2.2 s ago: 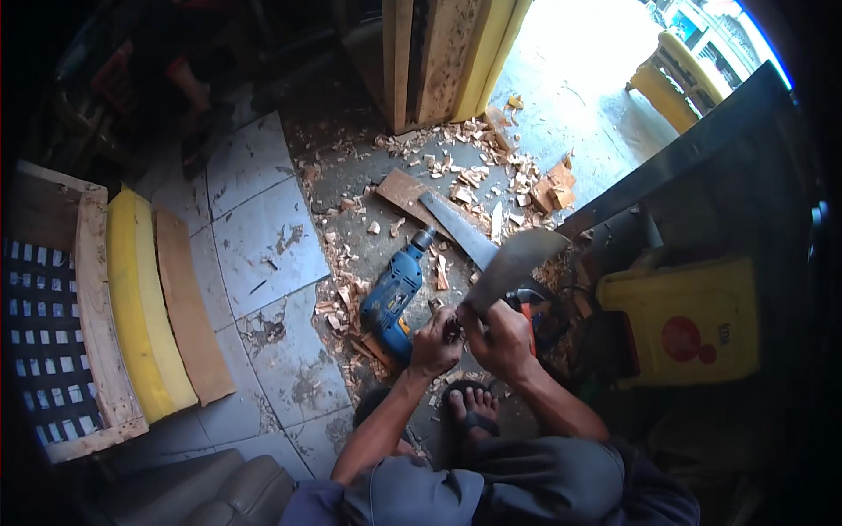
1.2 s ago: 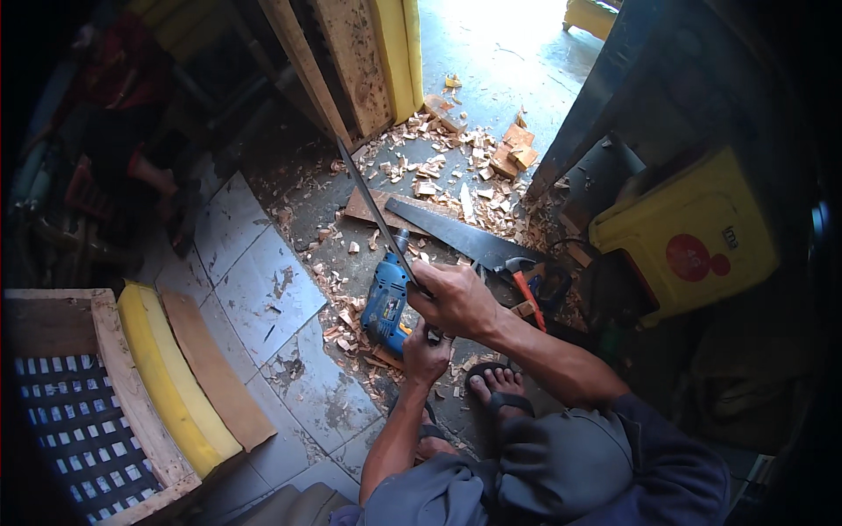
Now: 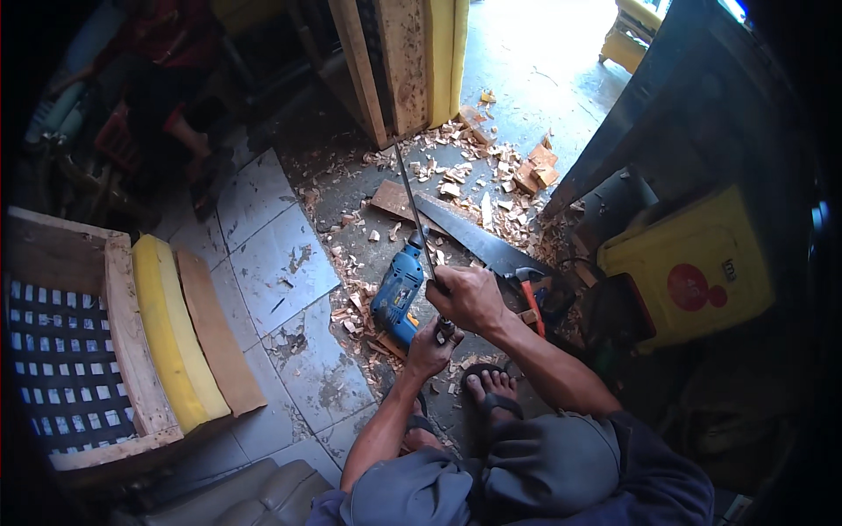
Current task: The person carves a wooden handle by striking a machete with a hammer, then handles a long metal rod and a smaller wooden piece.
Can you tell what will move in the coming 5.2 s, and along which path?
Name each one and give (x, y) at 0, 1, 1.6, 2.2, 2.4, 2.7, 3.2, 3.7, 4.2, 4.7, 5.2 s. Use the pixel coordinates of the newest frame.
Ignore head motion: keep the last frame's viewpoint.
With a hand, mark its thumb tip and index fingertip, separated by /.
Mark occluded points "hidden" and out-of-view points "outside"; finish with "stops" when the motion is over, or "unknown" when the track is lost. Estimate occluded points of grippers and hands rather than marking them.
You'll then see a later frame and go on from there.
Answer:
machete with curved wooden handle: (425, 247) (450, 305) (414, 276) (429, 230) (434, 214) (427, 153) (422, 121) (380, 135) (384, 135) (392, 141) (392, 148)
claw hammer with orange handle: (530, 297) (530, 297) (530, 297) (533, 290) (550, 290) (588, 294) (589, 296) (593, 325) (592, 320) (611, 156) (308, 16)
left hand: (462, 335)/(450, 325) (442, 349)/(447, 338) (401, 284)/(387, 254) (401, 204)/(400, 200) (411, 178)/(407, 178) (409, 102)/(405, 103) (424, 73)/(416, 75) (363, 83)/(360, 93) (376, 89)/(371, 99) (397, 98)/(391, 105) (395, 105)/(390, 113)
right hand: (432, 288)/(445, 289) (441, 276)/(451, 284) (459, 264)/(466, 273) (522, 300)/(531, 286) (543, 300)/(552, 288) (577, 297)/(589, 287) (574, 301)/(581, 283) (587, 363)/(597, 346) (583, 349)/(598, 343) (619, 214)/(619, 186) (385, 40)/(348, 27)

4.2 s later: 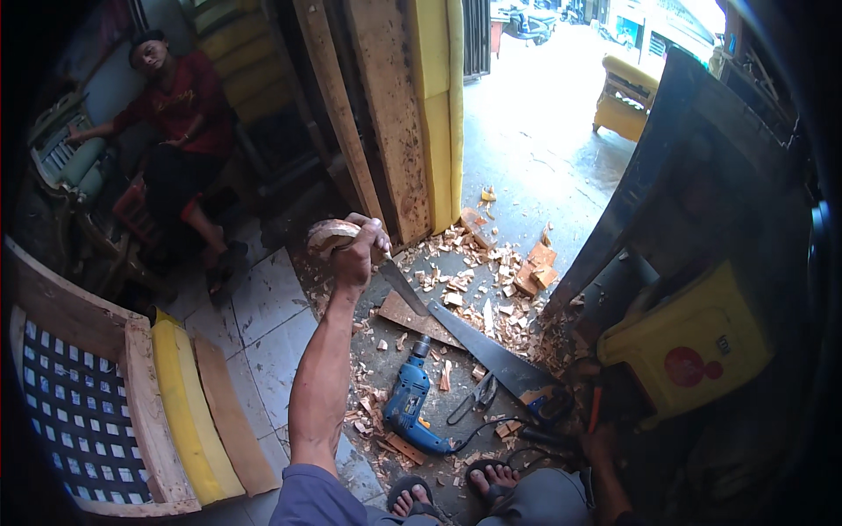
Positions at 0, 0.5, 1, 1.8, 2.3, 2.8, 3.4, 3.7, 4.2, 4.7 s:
machete with curved wooden handle: (387, 267) (394, 273) (393, 282) (391, 281) (391, 282) (320, 302) (321, 332) (350, 345) (363, 349) (381, 344)
claw hammer with orange handle: (595, 406) (593, 286) (294, 233) (293, 176) (311, 205) (501, 359) (516, 421) (506, 433) (451, 408) (424, 392)
left hand: (377, 221)/(374, 230) (397, 230)/(392, 237) (395, 240)/(390, 248) (395, 239)/(392, 246) (391, 241)/(386, 249) (243, 274)/(255, 290) (247, 357)/(260, 358) (307, 373)/(310, 368) (354, 385)/(349, 387) (364, 389)/(347, 376)
right hand: (587, 434)/(602, 425) (603, 333)/(604, 306) (375, 222)/(342, 200) (399, 209)/(366, 196) (399, 227)/(357, 199) (509, 384)/(512, 361) (526, 446)/(531, 431) (518, 455)/(524, 440) (475, 427)/(479, 417) (448, 412)/(452, 402)

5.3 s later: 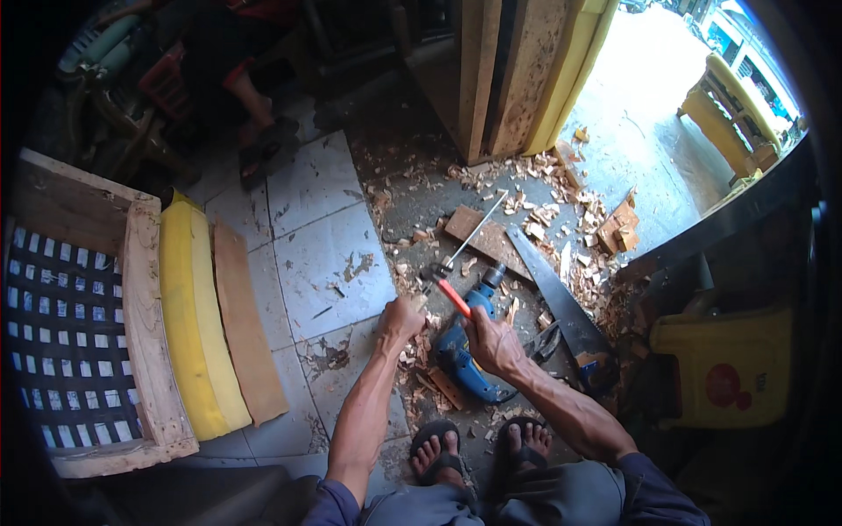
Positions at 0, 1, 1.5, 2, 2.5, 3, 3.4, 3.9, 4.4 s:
machete with curved wooden handle: (450, 260) (448, 260) (447, 262) (448, 261) (444, 263) (438, 262) (442, 253) (542, 295) (556, 341)
claw hammer with orange handle: (457, 301) (452, 302) (451, 303) (452, 303) (449, 299) (505, 309) (535, 297) (567, 315) (572, 323)
left hand: (426, 310)/(418, 304) (419, 309)/(412, 305) (419, 311)/(409, 306) (420, 310)/(412, 305) (419, 309)/(411, 306) (421, 323)/(412, 320) (464, 352)/(454, 356) (501, 376)/(494, 369) (515, 367)/(519, 355)
right hand: (465, 328)/(475, 324) (463, 319)/(473, 318) (461, 320)/(471, 319) (463, 321)/(473, 320) (464, 319)/(473, 319) (502, 331)/(511, 331) (517, 328)/(520, 316) (523, 346)/(523, 330) (542, 354)/(543, 347)

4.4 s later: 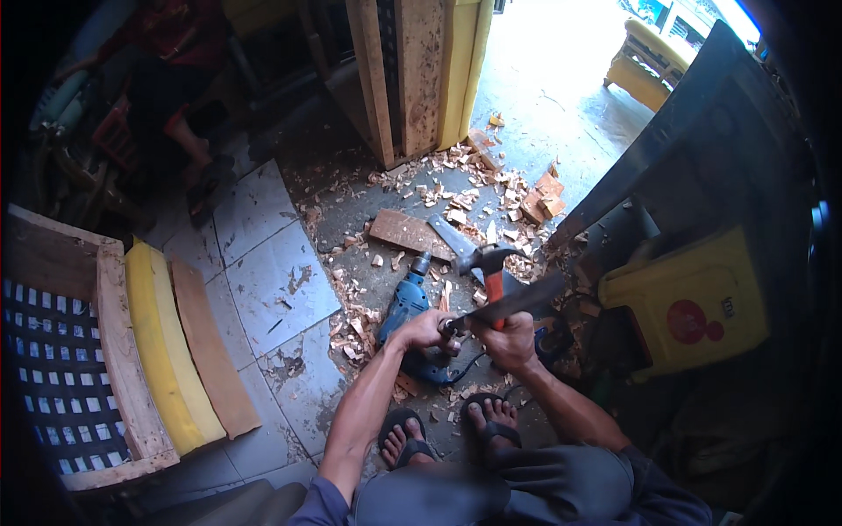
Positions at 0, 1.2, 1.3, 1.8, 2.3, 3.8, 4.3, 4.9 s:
machete with curved wooden handle: (489, 312) (501, 316) (494, 309) (484, 318) (457, 336) (383, 311) (366, 225) (375, 174)
claw hammer with orange handle: (495, 289) (500, 288) (497, 285) (515, 291) (485, 303) (423, 300) (389, 257) (418, 337)
left hand: (459, 346)/(461, 334) (461, 332)/(455, 310) (469, 340)/(463, 318) (479, 381)/(470, 368) (414, 355)/(456, 374) (277, 321)/(329, 311) (344, 222)/(329, 186) (360, 110)/(351, 122)
right hand: (471, 324)/(471, 318) (474, 319)/(477, 319) (476, 317)/(480, 313) (488, 293)/(492, 295) (460, 304)/(464, 300) (404, 286)/(406, 295) (391, 228)/(383, 237) (413, 332)/(408, 352)

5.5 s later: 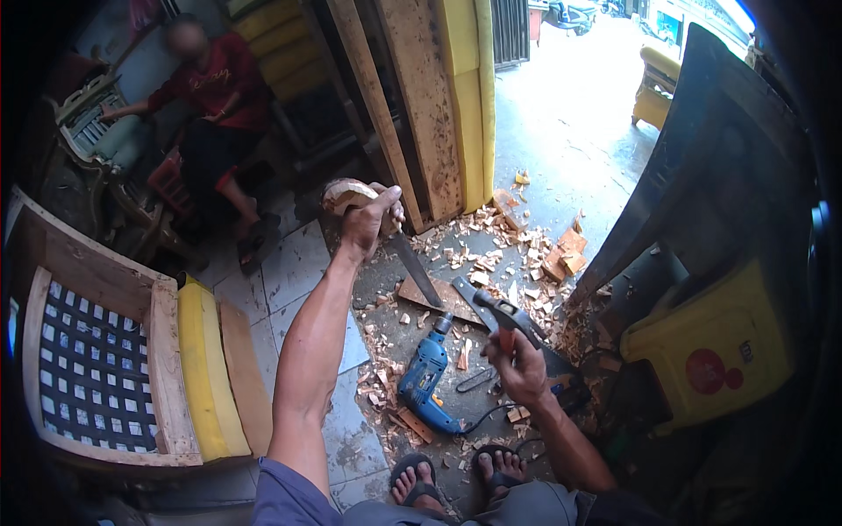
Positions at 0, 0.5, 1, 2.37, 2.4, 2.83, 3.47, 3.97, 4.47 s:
machete with curved wooden handle: (399, 242) (403, 241) (402, 249) (417, 255) (416, 257) (420, 254) (415, 259) (368, 247) (384, 222)
claw hammer with orange handle: (507, 339) (491, 381) (360, 147) (382, 78) (377, 110) (390, 170) (427, 202) (515, 450) hidden
left hand: (399, 189)/(391, 199) (408, 192)/(402, 202) (407, 202)/(407, 212) (438, 215)/(435, 222) (438, 215)/(434, 222) (439, 218)/(435, 224) (426, 225)/(421, 228) (331, 200)/(343, 203) (320, 183)/(357, 181)
right hand: (492, 352)/(492, 345) (474, 372)/(471, 365) (405, 186)/(403, 175) (389, 143)/(398, 144) (389, 151)/(401, 155) (410, 180)/(431, 183) (450, 233)/(470, 233) (509, 462)/(515, 453) unknown

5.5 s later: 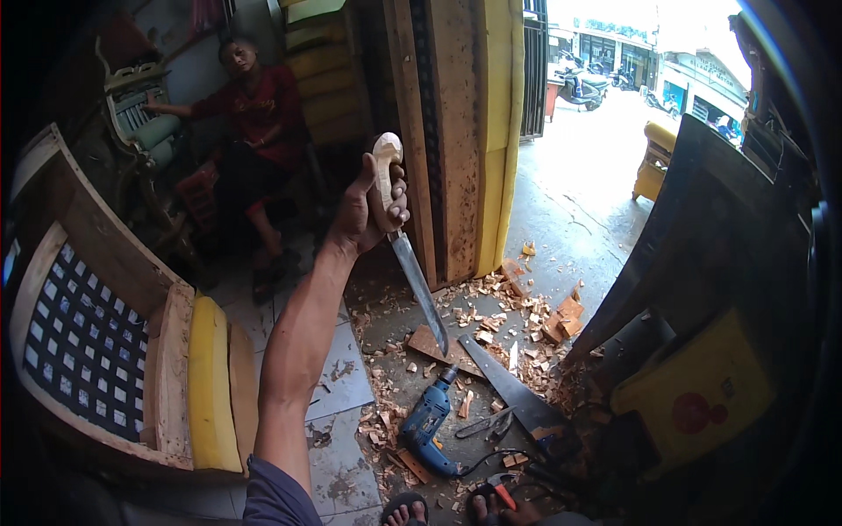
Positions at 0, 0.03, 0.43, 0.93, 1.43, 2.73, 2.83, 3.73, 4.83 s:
machete with curved wooden handle: (401, 245) (397, 245) (374, 261) (367, 263) (355, 265) (342, 283) (332, 286) (312, 271) (394, 292)
left hand: (365, 158)/(401, 177) (360, 153)/(397, 173) (351, 147)/(386, 176) (345, 145)/(385, 172) (332, 152)/(368, 170) (368, 166)/(383, 204) (382, 178)/(390, 217) (418, 260)/(390, 285) (421, 344)/(430, 330)

